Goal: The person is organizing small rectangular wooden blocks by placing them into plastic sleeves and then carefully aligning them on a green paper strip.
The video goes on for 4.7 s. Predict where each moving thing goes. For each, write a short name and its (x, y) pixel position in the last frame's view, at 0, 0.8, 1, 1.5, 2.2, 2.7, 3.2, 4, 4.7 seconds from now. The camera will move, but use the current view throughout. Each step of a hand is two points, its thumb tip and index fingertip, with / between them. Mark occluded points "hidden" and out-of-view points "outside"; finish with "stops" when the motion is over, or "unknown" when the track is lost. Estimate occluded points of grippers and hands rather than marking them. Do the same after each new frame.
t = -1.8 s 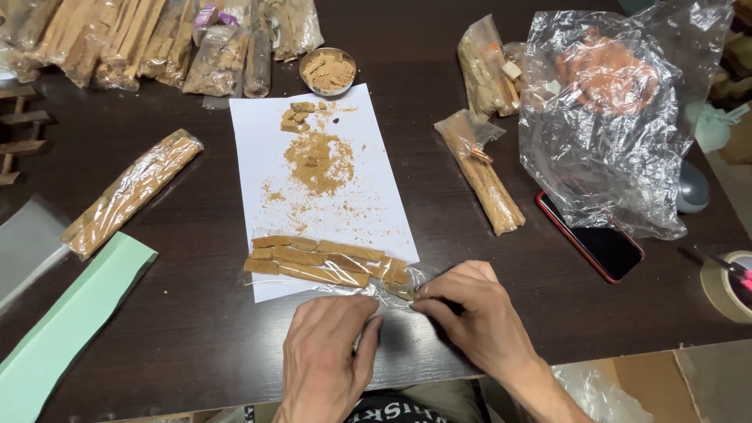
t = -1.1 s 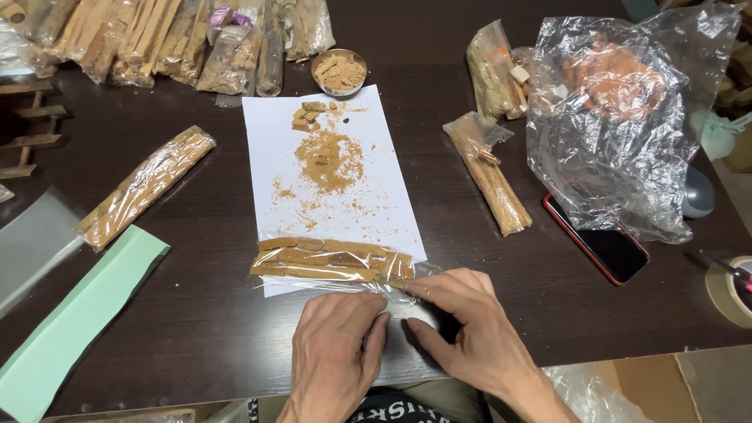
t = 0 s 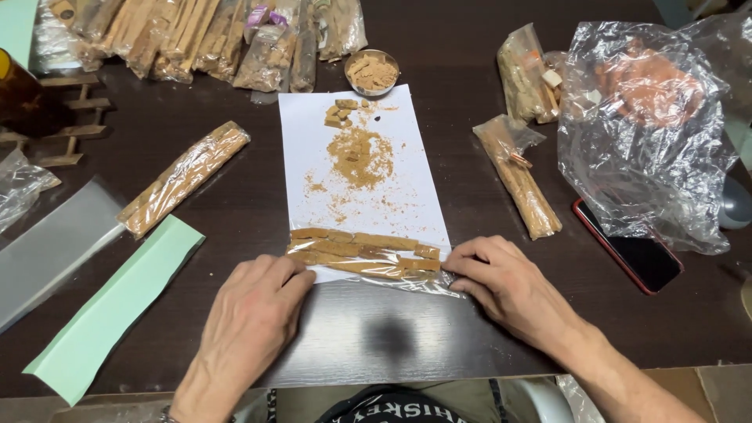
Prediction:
flat plastic-wrapped pack of wooden blocks: (365, 255) (368, 251) (366, 251) (364, 249) (357, 248) stops
left hand: (291, 288)/(308, 274) (282, 274)/(287, 276) (282, 273)/(285, 279) (281, 276)/(294, 274) (289, 269)/(289, 277) (290, 270)/(288, 277) (306, 271)/(307, 274) (301, 266)/(298, 276) (301, 270)/(291, 279)
right hand: (452, 285)/(444, 270) (424, 287)/(414, 278) (412, 286)/(426, 283) (396, 281)/(411, 278) (414, 270)/(417, 273) (408, 276)/(417, 272) (365, 283)/(371, 273) (394, 247)/(402, 235) (388, 259)/(397, 263)

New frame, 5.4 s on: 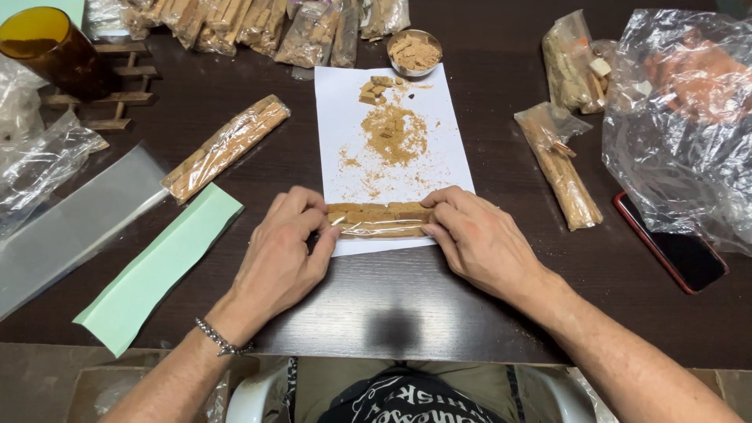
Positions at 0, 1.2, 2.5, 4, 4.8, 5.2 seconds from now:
flat plastic-wrapped pack of wooden blocks: (392, 220) (393, 218) (396, 216) (401, 217) stops
left hand: (336, 229)/(323, 243) (333, 219)/(321, 237) (255, 205)/(257, 194) (326, 295)/(332, 310) (339, 219)/(332, 235) (315, 202)/(306, 183)
right hand: (425, 225)/(438, 232) (422, 225)/(420, 225) (404, 232)/(360, 228) (417, 235)/(365, 230) (397, 241)/(371, 234) (397, 240)/(369, 234)

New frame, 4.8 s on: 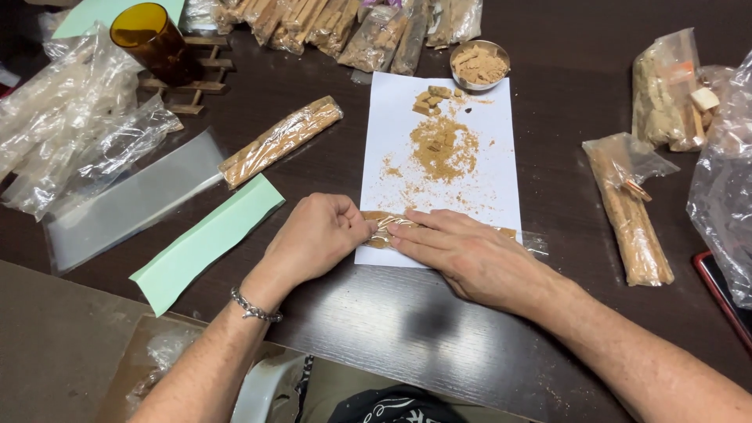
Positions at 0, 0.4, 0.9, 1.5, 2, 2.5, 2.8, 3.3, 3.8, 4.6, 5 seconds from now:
flat plastic-wrapped pack of wooden blocks: (437, 234) (434, 234) (437, 230) (437, 233) (434, 235) (432, 237) (422, 235) (421, 234) (418, 234) (446, 237) (446, 237)
left hand: (367, 225)/(358, 240) (346, 205)/(341, 186) (391, 255)/(399, 218) (416, 270)/(426, 249) (410, 273)/(429, 252) (413, 272)/(428, 253) (425, 273)/(427, 259) (192, 360)/(212, 382) (210, 339)/(230, 347) (445, 236)/(415, 263) (439, 236)/(425, 256)
right hand: (420, 258)/(396, 246) (420, 257)/(395, 245) (431, 252)/(389, 236) (427, 238)/(414, 217) (457, 215)/(437, 184) (457, 306)/(440, 252) (468, 302)/(439, 253) (473, 302)/(443, 253) (467, 304)/(439, 253) (474, 305)/(451, 253) (471, 305)/(454, 255)

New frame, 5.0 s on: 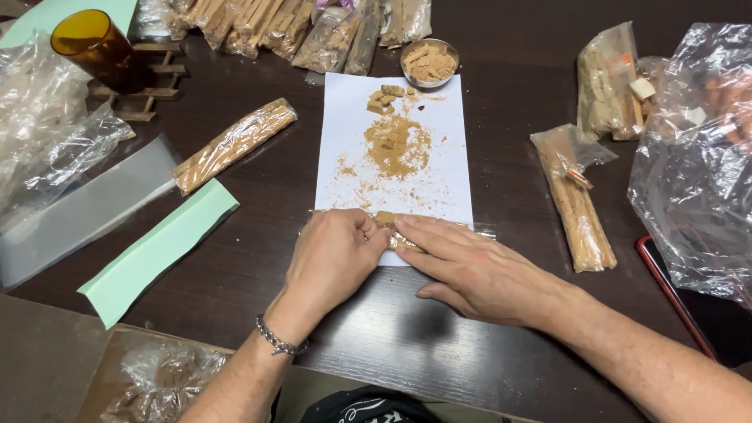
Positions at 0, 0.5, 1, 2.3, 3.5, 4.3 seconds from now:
flat plastic-wrapped pack of wooden blocks: (392, 231) (392, 231) (388, 230) (384, 232) (369, 268) (361, 257)
left hand: (387, 231)/(374, 252) (359, 242)/(373, 238) (368, 276)/(394, 237) (417, 273)/(444, 256) (405, 353)/(410, 349) (382, 333)/(382, 337)
right hand: (417, 297)/(399, 248) (416, 295)/(397, 247) (413, 299)/(392, 245) (474, 248)/(470, 252) (428, 362)/(428, 328) (388, 327)/(397, 330)

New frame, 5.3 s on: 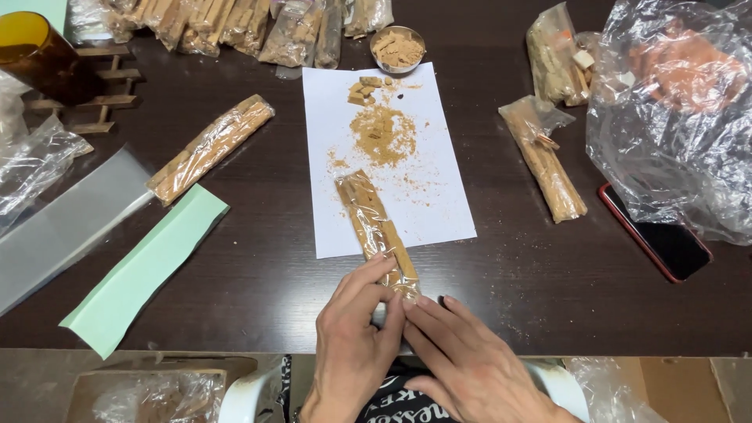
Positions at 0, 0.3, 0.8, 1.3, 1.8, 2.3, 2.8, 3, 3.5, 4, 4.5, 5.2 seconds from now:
flat plastic-wrapped pack of wooden blocks: (378, 236) (371, 242) (374, 249) (375, 248) (383, 247) (391, 248) (388, 247) (384, 244) (391, 244) (393, 244) (389, 242) (447, 224)
left hand: (397, 295)/(400, 303) (387, 297)/(398, 285) (136, 399)/(143, 402) (135, 373)/(140, 365) (414, 314)/(393, 333) (412, 291)/(388, 300) (397, 255)/(371, 238) (374, 308)/(422, 280) (383, 331)/(418, 288) (392, 339)/(435, 304) (358, 307)/(433, 259) (395, 251)/(439, 183)
right hand: (403, 384)/(403, 322) (401, 390)/(401, 323) (412, 371)/(402, 320) (408, 378)/(397, 323) (408, 380)/(399, 333) (408, 376)/(399, 335) (410, 376)/(399, 334) (412, 377)/(397, 334) (413, 379)/(399, 334) (416, 375)/(411, 347) (409, 384)/(400, 338) (526, 334)/(547, 254)

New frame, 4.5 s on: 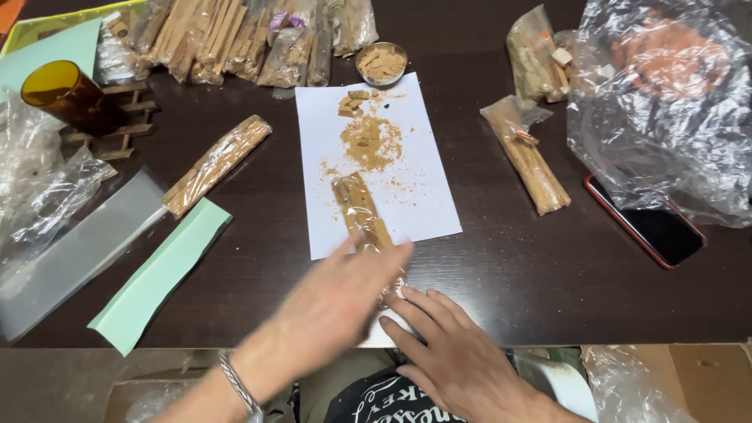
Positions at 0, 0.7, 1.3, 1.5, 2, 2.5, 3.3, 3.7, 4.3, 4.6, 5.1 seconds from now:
flat plastic-wrapped pack of wooden blocks: (368, 233) (397, 205) (381, 247) (345, 240) (183, 158) (233, 155) (204, 139) stops
long plastic sleeve of wooden blocks with orange label: (526, 155) (526, 155) (526, 155) (526, 155) (526, 155) (526, 155) (531, 147) (484, 180) (449, 238) (464, 198) (510, 183)
left hand: (345, 296)/(408, 247) (367, 238)/(401, 173) (387, 242)/(393, 214) (357, 237)/(361, 201) (196, 147)/(205, 135) (246, 172)/(229, 120) (327, 200)/(291, 132) (464, 190)/(440, 148) (463, 218)/(476, 198) (462, 276)/(468, 254) (492, 292)/(483, 246)
right hand: (397, 369)/(386, 324) (499, 312)/(515, 235) (381, 321)/(368, 294) (399, 336)/(401, 252) (567, 277)/(573, 227) (568, 277)/(567, 237) (544, 175)/(559, 124) (489, 220)/(525, 161) (492, 134)/(468, 142) (496, 42)/(490, 58) outside

